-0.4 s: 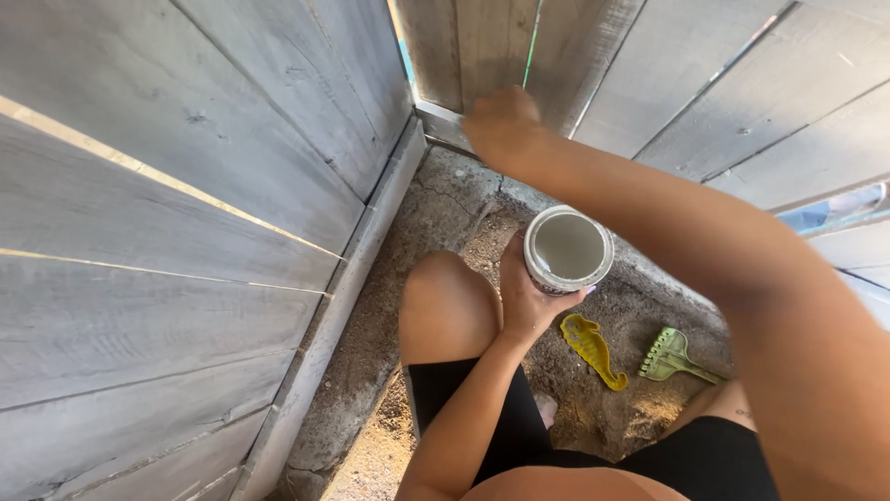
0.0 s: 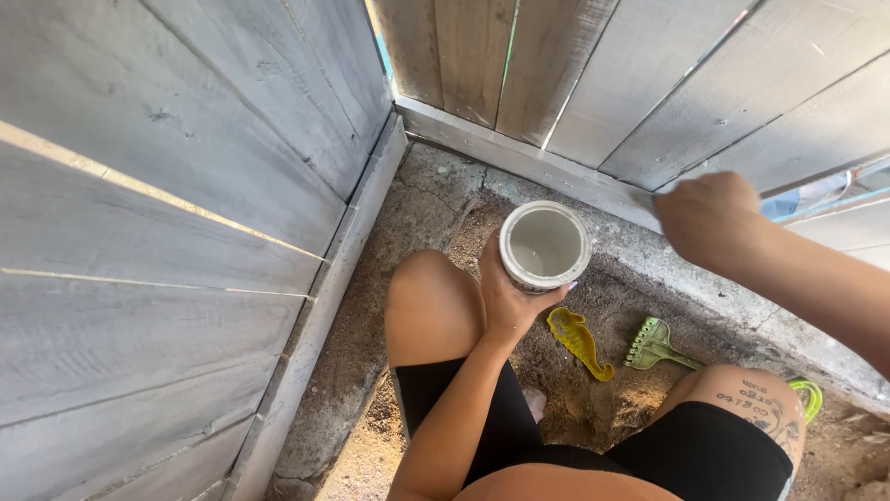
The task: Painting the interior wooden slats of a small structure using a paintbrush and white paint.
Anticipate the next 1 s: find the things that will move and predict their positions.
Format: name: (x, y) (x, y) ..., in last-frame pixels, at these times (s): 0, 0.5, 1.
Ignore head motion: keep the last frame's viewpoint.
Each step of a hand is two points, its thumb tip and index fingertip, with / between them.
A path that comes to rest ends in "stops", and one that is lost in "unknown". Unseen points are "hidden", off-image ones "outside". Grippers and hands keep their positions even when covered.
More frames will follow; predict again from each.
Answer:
open can of white paint: (544, 246) (440, 266) (497, 261)
paintbrush: hidden (482, 162) (736, 260)
left hand: (571, 281)/(510, 227) (499, 272)/(413, 264) (539, 302)/(464, 259)
right hand: (690, 217)/(691, 227) (509, 206)/(496, 177) (738, 323)/(746, 290)

